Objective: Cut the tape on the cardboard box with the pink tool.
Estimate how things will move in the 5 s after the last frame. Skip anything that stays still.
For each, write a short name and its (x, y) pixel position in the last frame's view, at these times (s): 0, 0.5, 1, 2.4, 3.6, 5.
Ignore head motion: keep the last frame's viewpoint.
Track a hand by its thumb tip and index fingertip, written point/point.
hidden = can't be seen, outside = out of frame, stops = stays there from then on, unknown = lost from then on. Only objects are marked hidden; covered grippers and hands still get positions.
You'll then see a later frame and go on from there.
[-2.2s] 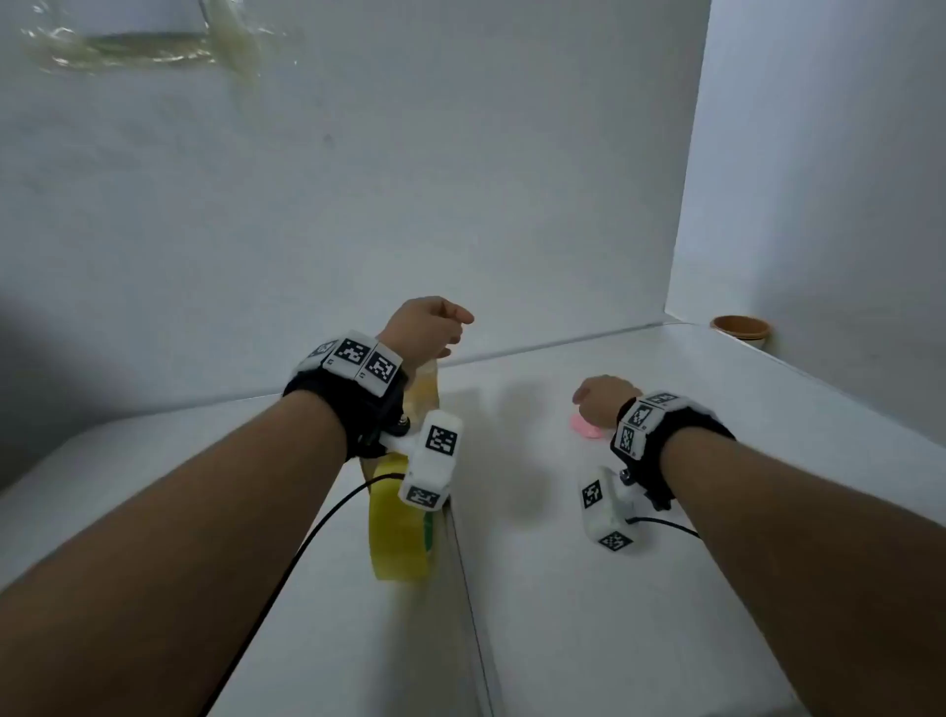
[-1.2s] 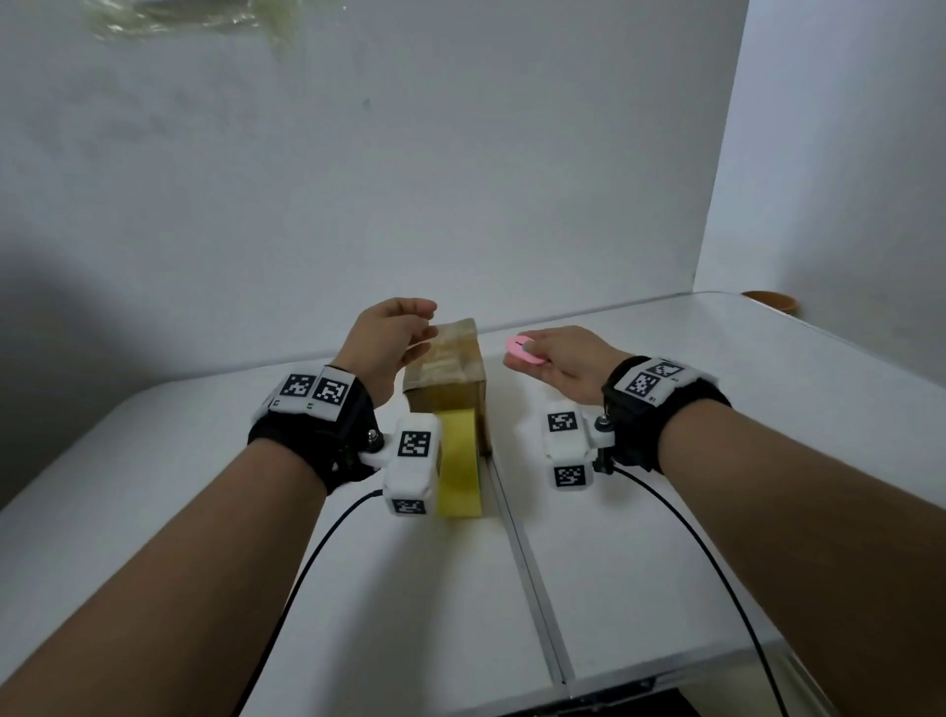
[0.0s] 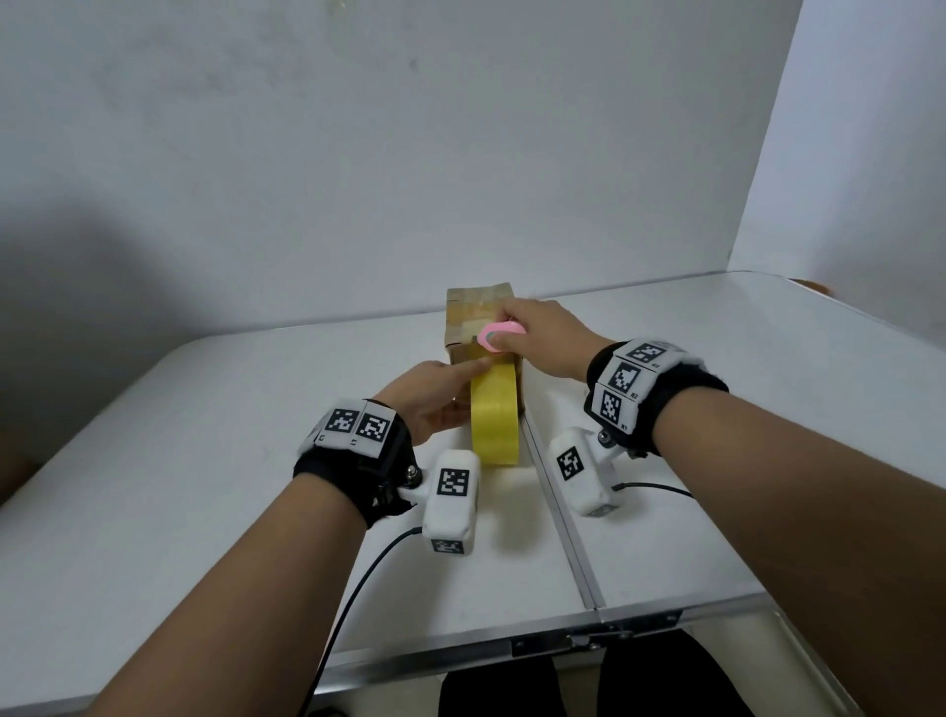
pink oval cutter tool: (501, 336) (505, 338) (503, 339) (500, 351) (491, 363) (502, 363)
yellow tape roll: (495, 415) (495, 420) (492, 421) (491, 435) (494, 433) (489, 441)
left hand: (493, 359)/(495, 375) (493, 370)/(504, 381) (493, 369)/(499, 390) (491, 373)/(504, 403) (486, 378)/(508, 395) (494, 381)/(513, 400)
right hand: (492, 337)/(500, 336) (500, 340)/(505, 334) (496, 341)/(499, 336) (496, 352)/(487, 348) (498, 361)/(499, 358) (513, 372)/(521, 377)

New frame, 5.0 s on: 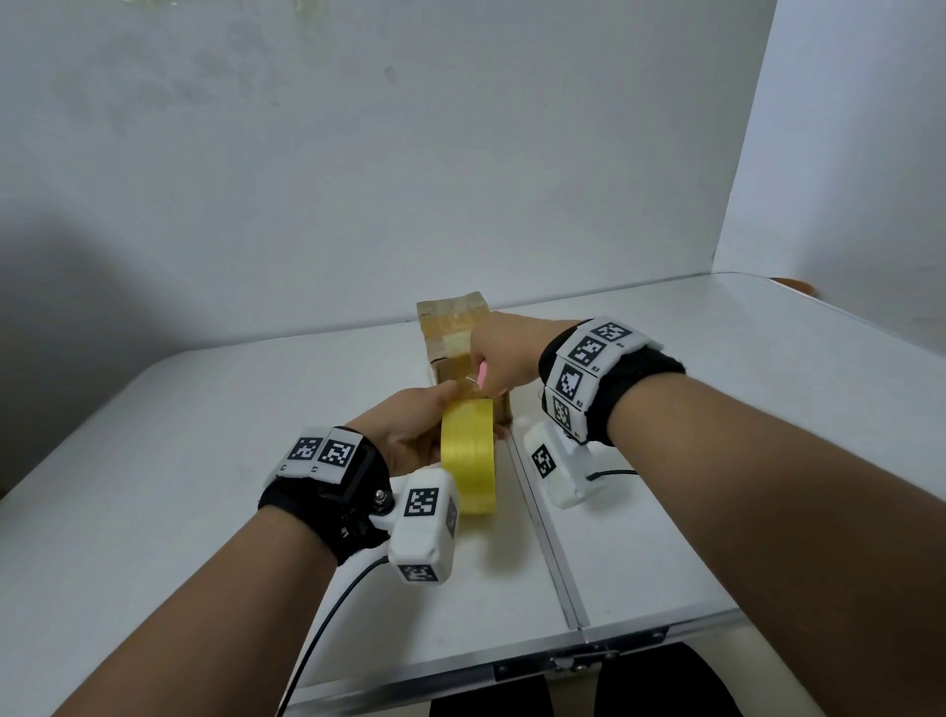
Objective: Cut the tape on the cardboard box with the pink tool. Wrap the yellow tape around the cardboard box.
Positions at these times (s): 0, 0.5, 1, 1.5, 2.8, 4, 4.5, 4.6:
pink oval cutter tool: (482, 374) (474, 293) (453, 311) (452, 320) stops
yellow tape roll: (469, 455) (388, 424) (379, 413) (392, 419) (400, 426) (392, 421) (443, 417) (456, 419)
left hand: (474, 393)/(494, 411) (396, 375)/(398, 374) (395, 355)/(392, 359) (417, 361)/(415, 369) (431, 389)/(424, 392) (421, 369)/(418, 376) (449, 352)/(445, 358) (455, 352)/(455, 356)
right hand: (494, 383)/(502, 388) (478, 290)/(470, 296) (451, 299)/(462, 306) (478, 310)/(475, 305) (470, 365)/(476, 308) (473, 373)/(464, 309) (436, 346)/(461, 369) (460, 353)/(471, 362)

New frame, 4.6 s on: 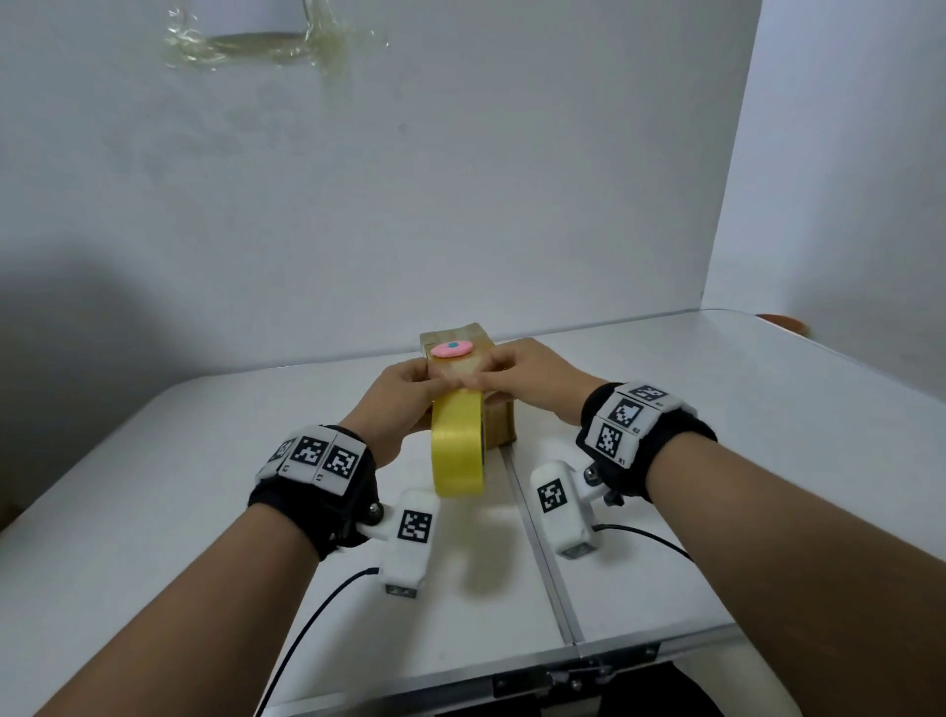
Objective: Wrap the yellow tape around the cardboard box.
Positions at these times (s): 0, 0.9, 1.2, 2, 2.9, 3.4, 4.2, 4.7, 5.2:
yellow tape roll: (458, 442) (506, 464) (505, 464) (504, 472) (500, 466) (503, 465) stops
left hand: (458, 380)/(458, 383) (507, 406)/(511, 411) (506, 405)/(508, 408) (502, 408)/(501, 414) (495, 390)/(493, 401) (494, 402)/(496, 393) (495, 409)/(498, 402) (495, 410)/(496, 417) (495, 403)/(486, 413)
right hand: (463, 380)/(473, 389) (510, 401)/(513, 410) (507, 395)/(514, 405) (494, 433)/(495, 436) (500, 407)/(502, 399) (513, 400)/(522, 391) (515, 403)/(505, 398) (504, 405)/(504, 404) (500, 431)/(511, 396)

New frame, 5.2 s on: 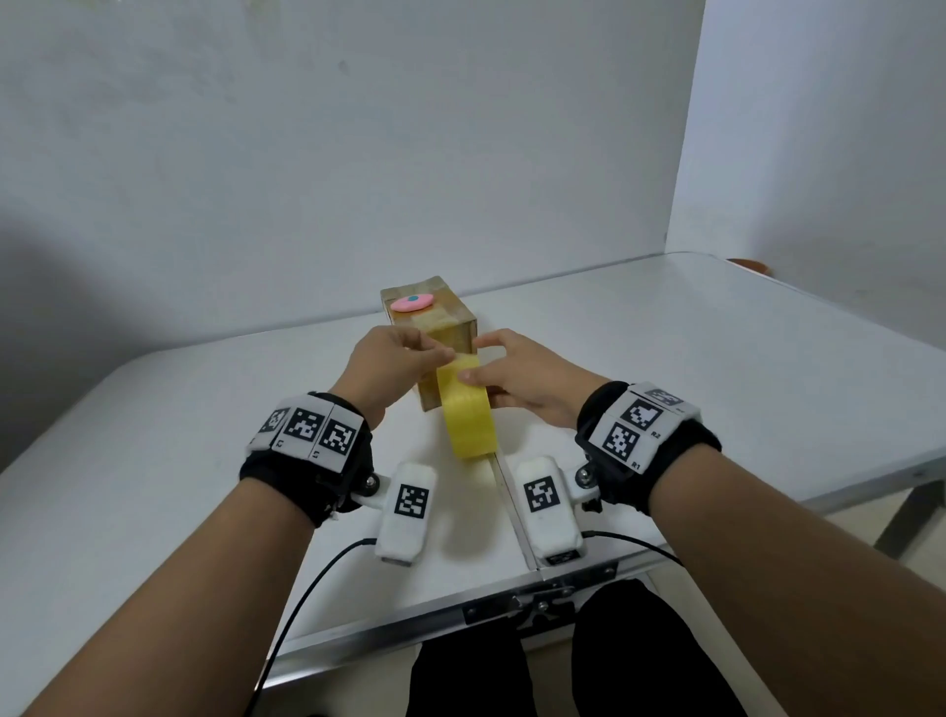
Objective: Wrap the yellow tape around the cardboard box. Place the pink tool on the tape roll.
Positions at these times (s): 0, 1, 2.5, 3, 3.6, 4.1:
pink oval cutter tool: (412, 302) (412, 302) (412, 302) (406, 310) (558, 277) (551, 287)
yellow tape roll: (467, 407) (514, 389) hidden (548, 295) stops
left hand: (453, 351)/(445, 361) (417, 345)/(435, 342) (362, 274)/(395, 269) (343, 311)/(369, 304) (427, 278)/(460, 278) (476, 260)/(499, 250)
right hand: (459, 378)/(471, 344) (496, 328)/(504, 326) (439, 254)/(429, 253) (392, 314)/(391, 310) (565, 272)/(564, 274) (564, 286)/(554, 284)

